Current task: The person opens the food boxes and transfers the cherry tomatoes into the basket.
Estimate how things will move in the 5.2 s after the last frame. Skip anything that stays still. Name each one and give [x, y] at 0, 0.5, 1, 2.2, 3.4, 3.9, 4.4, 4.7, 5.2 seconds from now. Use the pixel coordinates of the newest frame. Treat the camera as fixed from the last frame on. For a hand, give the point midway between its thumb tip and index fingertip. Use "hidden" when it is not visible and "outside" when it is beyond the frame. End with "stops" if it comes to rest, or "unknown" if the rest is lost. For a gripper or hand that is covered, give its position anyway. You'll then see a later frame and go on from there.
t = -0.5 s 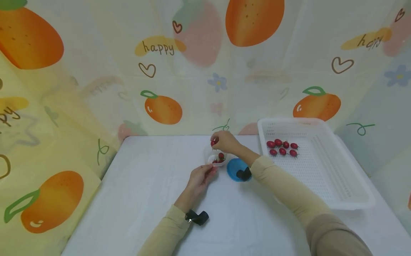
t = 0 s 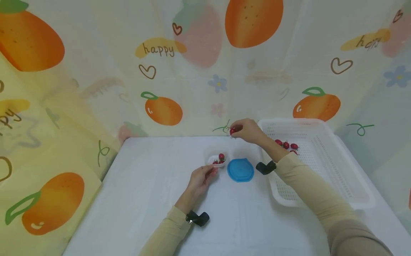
red cherry tomato: [232, 131] [258, 127] [277, 141] [277, 161] hidden [277, 161] stops
right hand: [227, 131] [252, 127] [270, 143] [269, 157] [220, 142] [210, 157] [209, 162] stops

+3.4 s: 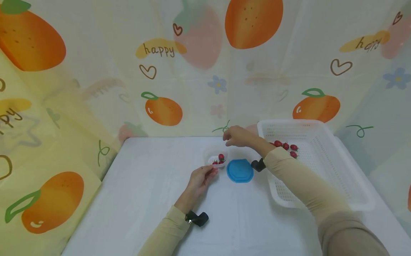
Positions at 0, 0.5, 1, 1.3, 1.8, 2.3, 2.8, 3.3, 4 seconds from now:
red cherry tomato: [215, 163] [215, 163] [214, 162] [213, 162] [212, 162] [212, 158] [219, 151] [230, 141] [252, 135]
right hand: [220, 143] [210, 157] [208, 163] [209, 163] [208, 163] [208, 160] [214, 151] [225, 142] [247, 136]

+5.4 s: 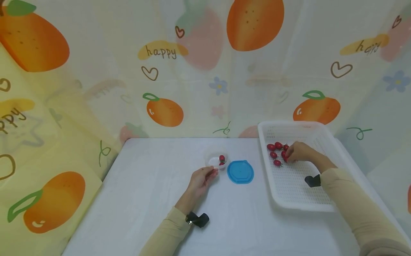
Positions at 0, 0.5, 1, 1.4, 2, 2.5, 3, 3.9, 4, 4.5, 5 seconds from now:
right hand: [281, 160] [282, 161] [276, 142] [257, 134] [230, 137] [216, 147] [213, 153] [212, 158] stops

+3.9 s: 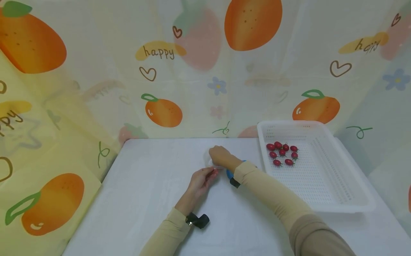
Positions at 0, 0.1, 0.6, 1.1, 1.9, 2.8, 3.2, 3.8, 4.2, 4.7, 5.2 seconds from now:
red cherry tomato: hidden hidden hidden hidden [216, 152] [230, 143] [245, 139] [274, 136] [291, 139] [300, 148] [302, 154]
right hand: [211, 158] [211, 158] [211, 158] [211, 159] [211, 155] [223, 145] [239, 140] [267, 138] [284, 140] [295, 149] [295, 154]

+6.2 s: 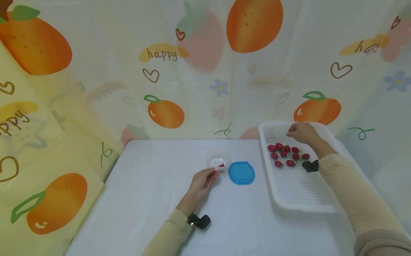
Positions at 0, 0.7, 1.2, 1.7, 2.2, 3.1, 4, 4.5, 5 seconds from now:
red cherry tomato: [222, 166] [222, 166] [222, 166] [222, 166] hidden hidden [220, 160] [232, 145] [257, 140]
right hand: [283, 135] [250, 130] [229, 139] [214, 157] [215, 165] [215, 166] [214, 160] [227, 146] [251, 141]

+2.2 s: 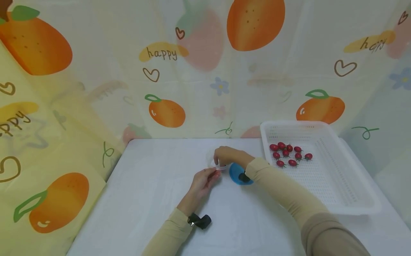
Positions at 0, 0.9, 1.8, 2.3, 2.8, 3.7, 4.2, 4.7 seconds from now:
red cherry tomato: hidden hidden [220, 159] [233, 145] [258, 140] [296, 150] [304, 160] [304, 162]
right hand: [216, 165] [216, 166] [215, 160] [228, 146] [252, 140] [289, 150] [298, 161] [296, 162]

